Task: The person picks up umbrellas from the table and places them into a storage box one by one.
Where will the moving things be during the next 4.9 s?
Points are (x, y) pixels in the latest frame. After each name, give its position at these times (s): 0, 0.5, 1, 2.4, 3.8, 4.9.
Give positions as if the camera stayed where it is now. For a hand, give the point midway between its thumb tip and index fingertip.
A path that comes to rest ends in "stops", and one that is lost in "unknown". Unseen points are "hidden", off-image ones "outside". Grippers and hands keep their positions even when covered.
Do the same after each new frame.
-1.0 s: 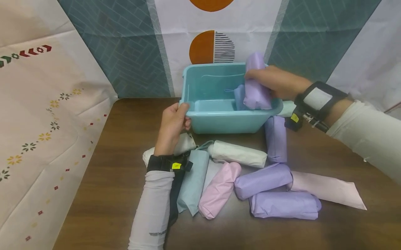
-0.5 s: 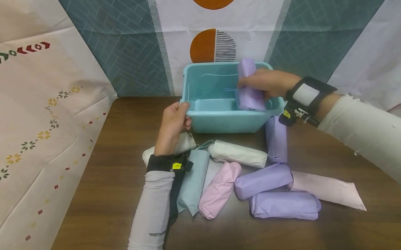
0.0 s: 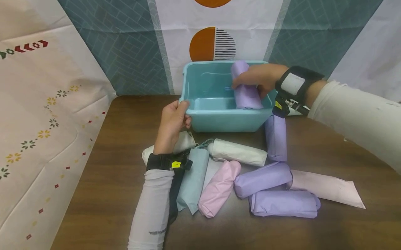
lavender folded umbrella: (246, 87) (240, 90) (238, 93) (236, 95) (221, 103) (221, 103)
right hand: (235, 85) (232, 89) (231, 93) (230, 94) (241, 79) (286, 72)

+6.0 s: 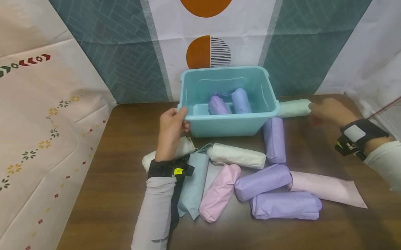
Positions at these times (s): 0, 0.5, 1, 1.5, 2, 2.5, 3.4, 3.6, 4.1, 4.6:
mint green folded umbrella: (293, 108) (293, 108) (286, 107) (292, 106) (291, 108) (291, 104) (299, 105) (300, 104) (291, 107) (296, 109)
right hand: (309, 111) (308, 107) (301, 103) (309, 101) (301, 100) (302, 96) (300, 106) (300, 109) (299, 108) (302, 103)

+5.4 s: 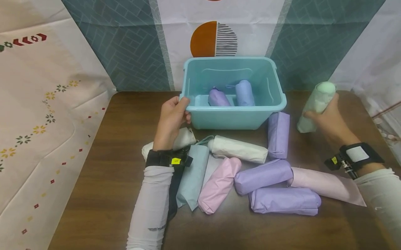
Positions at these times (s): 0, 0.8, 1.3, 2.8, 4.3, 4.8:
mint green folded umbrella: (316, 106) (320, 109) (310, 108) (295, 72) (263, 79) (262, 82)
right hand: (313, 100) (317, 102) (304, 101) (284, 66) (254, 74) (253, 77)

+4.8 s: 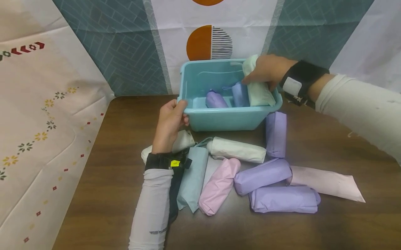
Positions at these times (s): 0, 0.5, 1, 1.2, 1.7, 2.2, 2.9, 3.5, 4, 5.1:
mint green folded umbrella: (258, 83) (256, 85) (250, 89) stops
right hand: (249, 79) (246, 82) (253, 76) (253, 70) (254, 62) (259, 61) (284, 70) (293, 105) (282, 117) (292, 166)

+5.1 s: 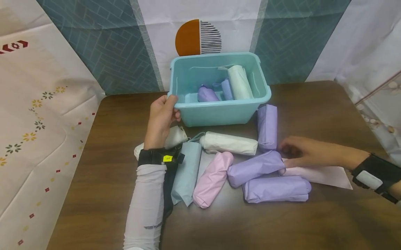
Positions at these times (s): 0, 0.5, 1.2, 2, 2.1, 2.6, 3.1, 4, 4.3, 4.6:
pale pink sleeved umbrella: (316, 174) (318, 171) (311, 163) (306, 150) (306, 150) (305, 149) (303, 138) (309, 117) (312, 119) (312, 122)
right hand: (282, 157) (286, 158) (288, 145) (287, 132) (288, 134) (290, 136) (290, 123) (306, 108) (303, 120) (306, 122)

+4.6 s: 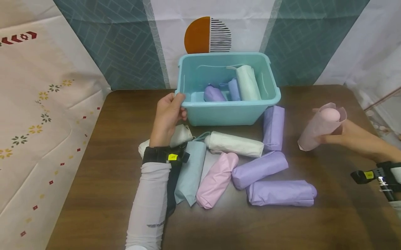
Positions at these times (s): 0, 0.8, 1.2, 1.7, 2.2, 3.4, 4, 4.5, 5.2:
pale pink sleeved umbrella: (321, 126) (321, 125) (321, 122) (319, 115) (308, 107) (298, 75) (281, 61) (264, 64) (254, 72)
right hand: (315, 126) (310, 126) (311, 116) (313, 110) (299, 103) (288, 70) (269, 56) (254, 62) (245, 72)

